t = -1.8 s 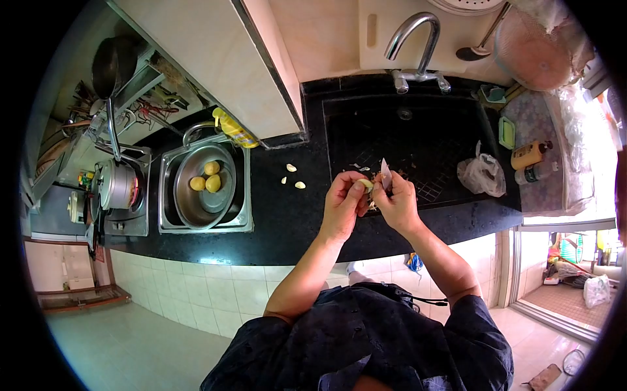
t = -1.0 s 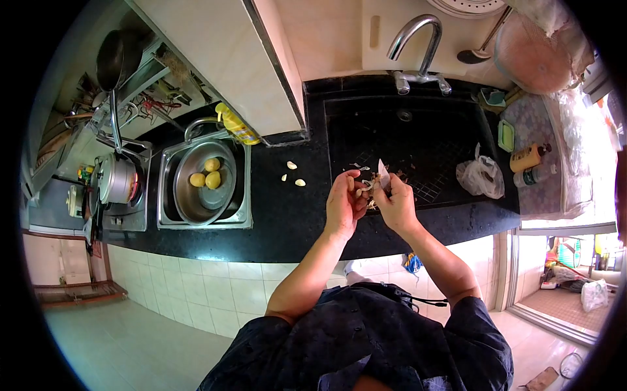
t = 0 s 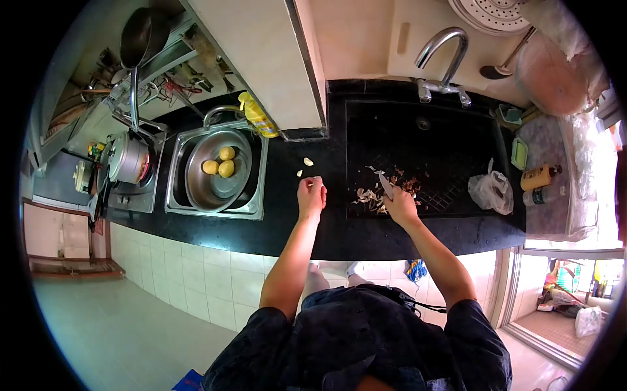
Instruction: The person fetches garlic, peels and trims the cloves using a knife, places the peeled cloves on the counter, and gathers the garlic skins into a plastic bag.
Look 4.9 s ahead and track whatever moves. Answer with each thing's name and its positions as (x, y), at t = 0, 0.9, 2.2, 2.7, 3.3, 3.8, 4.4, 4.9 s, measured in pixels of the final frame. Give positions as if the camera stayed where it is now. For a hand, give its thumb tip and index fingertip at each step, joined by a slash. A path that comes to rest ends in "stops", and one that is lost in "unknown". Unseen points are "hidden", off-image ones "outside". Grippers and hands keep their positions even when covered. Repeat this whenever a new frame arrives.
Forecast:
small knife with black handle: (388, 190) (406, 187) (403, 189) (408, 195) (408, 196) (409, 186) (403, 192) (410, 188)
plump garlic clove: (338, 184) (312, 184) stops
small garlic clove: hidden (397, 187) (392, 191) (399, 200) (399, 198) (386, 186) (395, 197) (396, 192)
left hand: (320, 176)/(319, 181) (394, 188)/(400, 180) (385, 185)/(392, 188) (395, 192)/(400, 200) (395, 192)/(404, 198) (380, 184)/(390, 182) (391, 187)/(398, 197) (391, 188)/(401, 188)
right hand: (385, 197)/(393, 194) (395, 194)/(404, 196) (394, 196)/(404, 199) (399, 204)/(405, 209) (399, 201)/(412, 207) (402, 193)/(410, 196) (395, 199)/(405, 206) (402, 191)/(408, 199)

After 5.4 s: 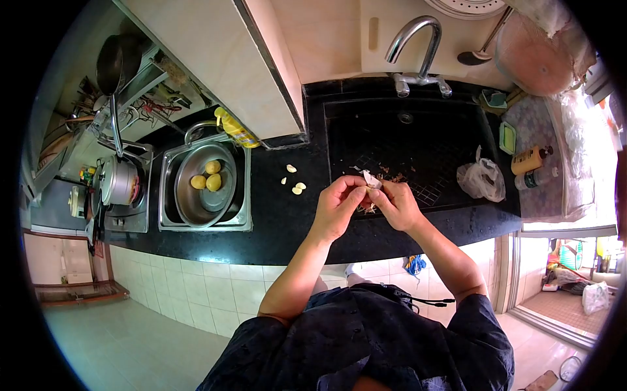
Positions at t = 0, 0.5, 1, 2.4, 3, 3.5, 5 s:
small knife with black handle: (375, 183) (375, 189) (372, 192) (362, 188) (379, 188) (355, 203) (345, 201)
small garlic clove: (367, 189) (365, 193) (358, 197) (338, 203) (297, 200) stops
left hand: (363, 189)/(367, 183) (360, 193)/(359, 187) (356, 199)/(360, 193) (339, 210)/(339, 201) (275, 192)/(269, 186) (128, 228)/(126, 233) (195, 206)/(207, 210)
right hand: (370, 192)/(378, 199) (370, 197)/(378, 202) (361, 206)/(378, 204) (356, 194)/(366, 202) (373, 195)/(380, 192) (337, 214)/(348, 205) (332, 204)/(341, 215)

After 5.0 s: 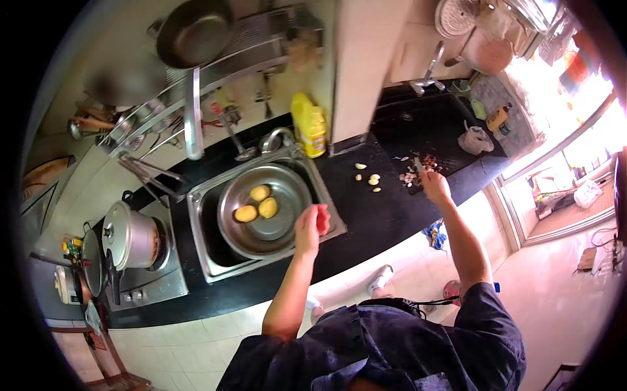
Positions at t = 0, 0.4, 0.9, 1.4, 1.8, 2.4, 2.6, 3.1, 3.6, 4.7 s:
small knife with black handle: (421, 171) (446, 163) (440, 166) (421, 177) (413, 188) (430, 172) stops
translucent white plastic bag: (475, 141) (475, 141) (475, 141) (475, 141) (475, 140) (448, 149) (447, 149) (450, 148) (451, 146) (437, 149)
pile of garlic skins: (416, 171) (416, 171) (416, 171) (416, 171) (416, 171) (416, 171) (416, 171) (416, 171) (429, 172) (449, 139)
left hand: (312, 207)/(325, 208) (424, 177)/(427, 185) (431, 182)/(433, 190) (413, 194)/(407, 198) (400, 202)/(396, 199) (447, 144)/(442, 140) (413, 146)/(404, 142) (431, 142)/(424, 139) (427, 174)/(438, 168) (447, 143)/(445, 141)
right hand: (423, 171)/(425, 181) (437, 168)/(433, 173) (448, 157)/(444, 163) (443, 165)/(442, 168) (481, 140)/(481, 139) (459, 150)/(458, 145) (459, 148)/(457, 143) (457, 147)/(458, 143) (471, 134)/(474, 127) (457, 137)/(460, 139)

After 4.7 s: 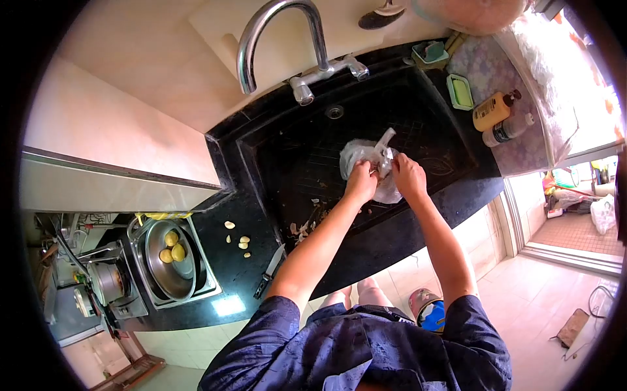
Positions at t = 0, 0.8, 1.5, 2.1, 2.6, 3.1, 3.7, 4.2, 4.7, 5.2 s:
translucent white plastic bag: (372, 168) (375, 168) (381, 166) (381, 166) (376, 169) (373, 169) (368, 172) (361, 167) (347, 152) (351, 141)
handful of garlic skin scraps: (309, 225) (309, 225) (309, 225) (318, 224) (314, 229) (360, 183) (362, 171) hidden hidden hidden
left hand: (373, 172)/(373, 166) (351, 230)/(361, 219) (341, 182)/(343, 166) (340, 226)/(349, 214) (308, 242)/(318, 237) (362, 179)/(359, 173) (362, 182)/(360, 179) (361, 171)/(354, 165) (349, 158)/(343, 159) (355, 146)/(350, 148)
right hand: (394, 162)/(400, 162) (399, 166)/(404, 166) (406, 163)/(411, 161) (406, 163)/(412, 163) (395, 168)/(401, 168) (392, 173)/(396, 170) (432, 153)/(433, 142) (427, 150)/(428, 149) (430, 163)/(430, 160) (410, 153)/(409, 148)

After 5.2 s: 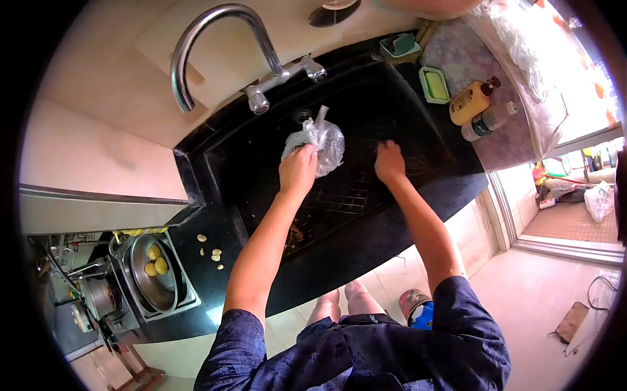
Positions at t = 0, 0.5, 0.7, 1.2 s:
translucent white plastic bag: (315, 147) (337, 154) stops
left hand: (315, 152)/(311, 154) (317, 156)/(314, 149) (262, 145)/(257, 138) (263, 145)/(264, 142)
right hand: (380, 154)/(380, 148) (345, 194)/(342, 186) (344, 198)/(342, 192) (339, 198)/(338, 194)

